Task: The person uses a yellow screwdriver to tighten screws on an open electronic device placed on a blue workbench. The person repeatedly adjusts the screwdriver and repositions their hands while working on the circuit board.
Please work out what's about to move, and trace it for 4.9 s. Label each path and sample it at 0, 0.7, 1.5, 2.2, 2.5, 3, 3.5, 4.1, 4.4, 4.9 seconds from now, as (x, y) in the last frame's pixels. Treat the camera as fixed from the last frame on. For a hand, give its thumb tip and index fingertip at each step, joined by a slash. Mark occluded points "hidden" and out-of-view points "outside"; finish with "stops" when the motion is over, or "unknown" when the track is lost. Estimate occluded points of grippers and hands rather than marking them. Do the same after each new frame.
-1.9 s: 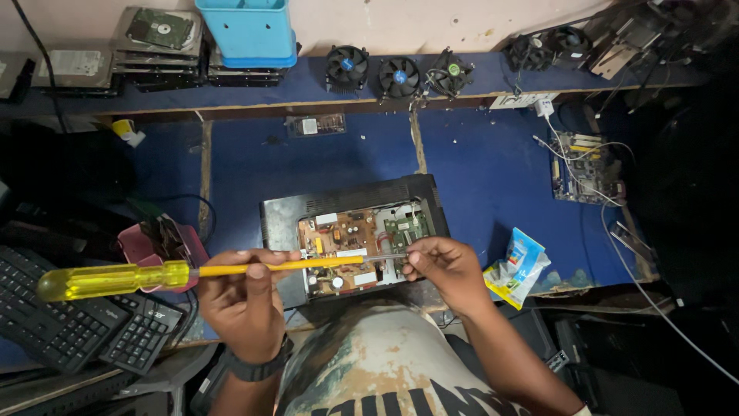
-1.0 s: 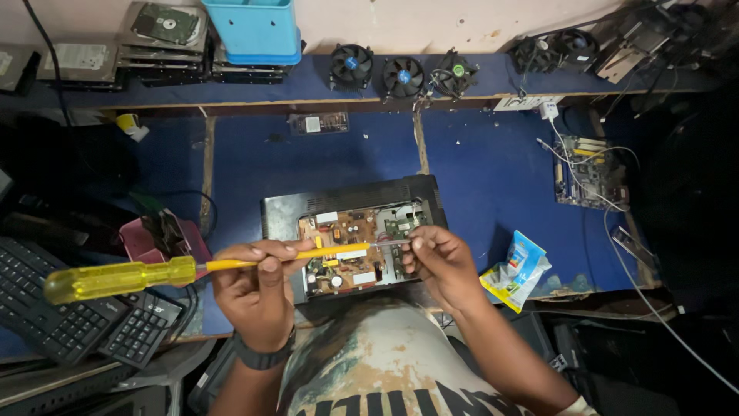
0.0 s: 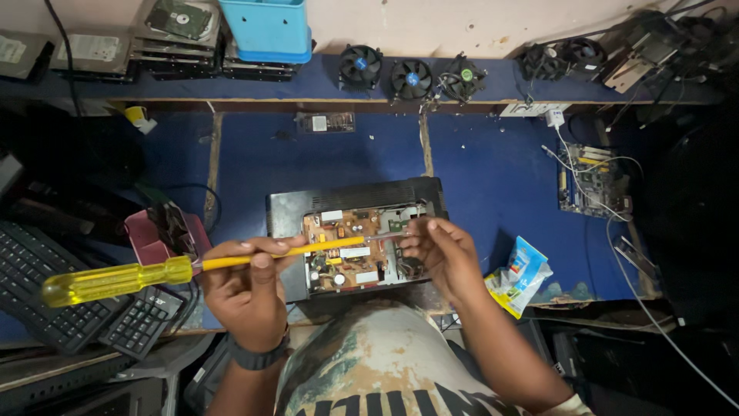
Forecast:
yellow screwdriver: (206, 265) (211, 253) (261, 240) (284, 234) (286, 233) (304, 229) (382, 203) (403, 169) (410, 161) (414, 166)
left hand: (266, 254)/(250, 243) (266, 243)/(252, 234) (306, 234)/(299, 224) (325, 228)/(321, 219) (326, 228)/(321, 218) (340, 225)/(341, 217) (374, 221)/(384, 207) (397, 200)/(401, 191) (397, 199)/(391, 174) (391, 200)/(404, 180)
right hand: (432, 224)/(412, 226) (384, 221)/(373, 216) (379, 223)/(373, 217) (379, 224)/(374, 217) (380, 224)/(374, 218) (380, 225)/(373, 217) (386, 223)/(376, 205) (416, 168)/(407, 105) (388, 177)/(421, 125) (412, 187)/(407, 120)

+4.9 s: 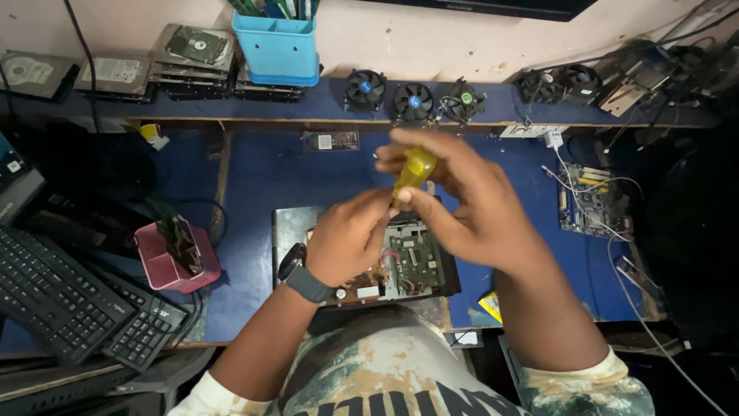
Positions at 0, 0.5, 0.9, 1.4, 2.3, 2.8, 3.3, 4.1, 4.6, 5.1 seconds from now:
yellow screwdriver: (409, 180) (398, 188) (393, 192) (398, 181) (395, 183) (393, 180) (379, 186) (396, 180) (390, 176) (398, 172)
left hand: (389, 213)/(402, 195) (381, 217)/(387, 204) (393, 217)/(385, 197) (388, 208)/(391, 189) (390, 210)/(383, 193) (390, 215)/(389, 194) (380, 207)/(377, 196) (386, 207)/(387, 201) (383, 207)/(381, 194) (388, 206)/(392, 187)
right hand: (404, 197)/(399, 137) (370, 211)/(389, 154) (374, 214)/(390, 159) (390, 199)/(386, 148) (365, 201)/(392, 153) (378, 200)/(389, 146) (389, 207)/(377, 151) (396, 198)/(391, 144) (373, 191)/(401, 167) (393, 191)/(394, 143)

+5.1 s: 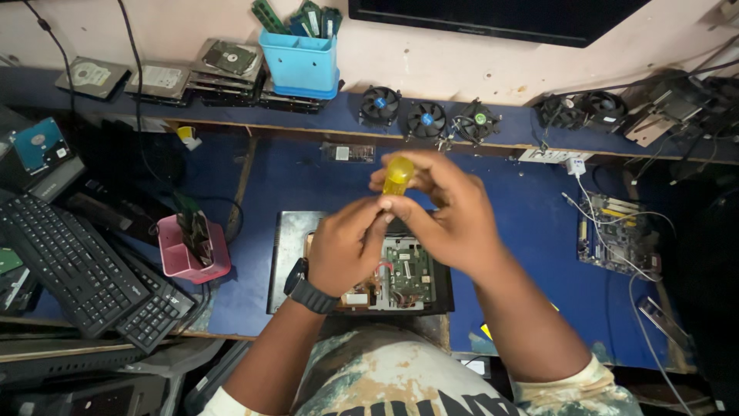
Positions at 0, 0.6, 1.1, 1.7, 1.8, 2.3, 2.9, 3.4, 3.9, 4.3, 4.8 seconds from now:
yellow screwdriver: (395, 184) (385, 193) (385, 182) (388, 185) (388, 184) (387, 194) (378, 188) (382, 183) (405, 291) (179, 214) (301, 217)
left hand: (386, 216)/(391, 198) (382, 217)/(382, 212) (381, 212)/(379, 206) (380, 218)/(385, 205) (385, 222)/(383, 207) (378, 224)/(382, 218) (375, 221)/(374, 215) (374, 217)/(376, 211) (364, 267)/(372, 252) (230, 258)/(236, 239) (307, 269)/(299, 251)
right hand: (386, 200)/(390, 155) (386, 213)/(389, 165) (366, 195)/(398, 177) (376, 202)/(385, 169) (371, 201)/(390, 176) (381, 212)/(377, 162) (362, 202)/(375, 163) (367, 193)/(383, 160) (388, 296)/(389, 253) (415, 268)/(419, 234) (354, 290)/(353, 278)

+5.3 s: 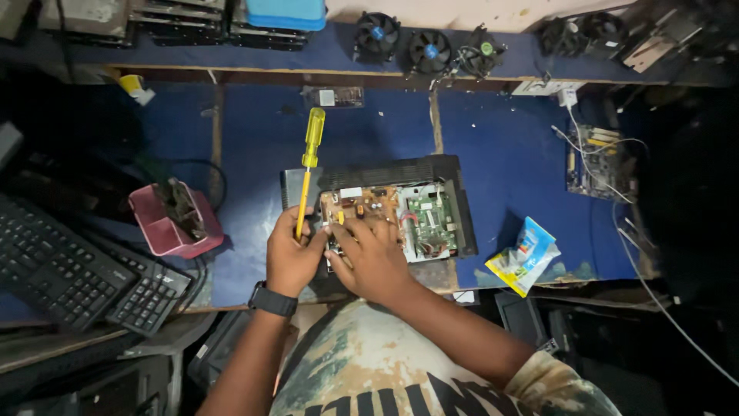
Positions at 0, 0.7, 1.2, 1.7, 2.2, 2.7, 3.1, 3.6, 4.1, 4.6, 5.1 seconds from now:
yellow screwdriver: (308, 169) (309, 171) (308, 168) (312, 167) (314, 170) (317, 171) (320, 171) (316, 169) (284, 157) (336, 163) (384, 170)
open black electronic device with circuit boards: (379, 221) (378, 220) (378, 219) (373, 222) (374, 223) (375, 223) (377, 223) (376, 223) (383, 219) (394, 219) (410, 223)
left hand: (327, 230)/(311, 212) (327, 228)/(313, 213) (327, 226)/(312, 210) (331, 226)/(315, 210) (333, 229)/(318, 214) (335, 230)/(319, 213) (335, 230)/(322, 214) (334, 229)/(319, 213) (287, 213)/(300, 203) (402, 204)/(391, 177) (424, 198)/(419, 177)
right hand: (330, 256)/(332, 225) (330, 258)/(332, 226) (337, 257)/(337, 228) (417, 225)/(404, 205) (409, 227)/(401, 216) (408, 223)/(402, 211) (412, 221)/(410, 204) (413, 216)/(417, 202) (482, 208)/(483, 200) (479, 219)/(474, 211) (450, 202)/(441, 186)

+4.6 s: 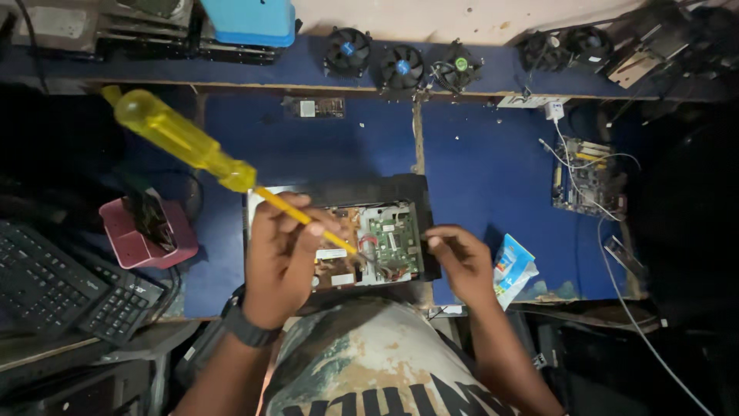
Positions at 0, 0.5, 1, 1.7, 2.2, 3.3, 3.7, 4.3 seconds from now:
yellow screwdriver: (248, 185) (307, 192) (269, 223) (267, 229) (266, 229) (355, 184) (365, 185) (372, 186)
left hand: (319, 227)/(307, 199) (348, 220)/(344, 199) (322, 238)/(311, 223) (314, 241)/(307, 230) (315, 243)/(307, 229) (374, 206)/(370, 191) (378, 209)/(375, 194) (384, 209)/(381, 192)
right hand: (431, 240)/(427, 232) (399, 223)/(391, 206) (392, 229)/(389, 219) (387, 227)/(387, 221) (387, 228)/(386, 221) (394, 233)/(391, 222) stops

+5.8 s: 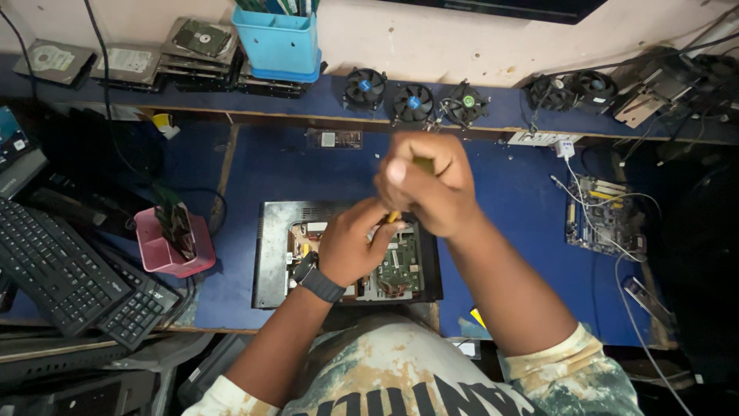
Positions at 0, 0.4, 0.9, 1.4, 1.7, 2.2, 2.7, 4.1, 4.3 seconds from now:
yellow screwdriver: (402, 203) (404, 202) (407, 199) (443, 201) (396, 187) (399, 190) (402, 194) (401, 209) hidden
left hand: (399, 224)/(398, 207) (405, 227)/(399, 211) (397, 217)/(390, 210) (401, 237)/(398, 224) (394, 214)/(393, 206) (409, 225)/(403, 215) (390, 220)/(392, 206) (395, 227)/(394, 206) (393, 234)/(386, 222)
right hand: (395, 164)/(415, 185) (443, 181)/(454, 196) (437, 144)/(422, 173) (471, 214)/(465, 219) (411, 138)/(390, 177) (460, 160)/(462, 204) (409, 127)/(391, 187) (406, 179)/(405, 198) (388, 199)/(413, 239)

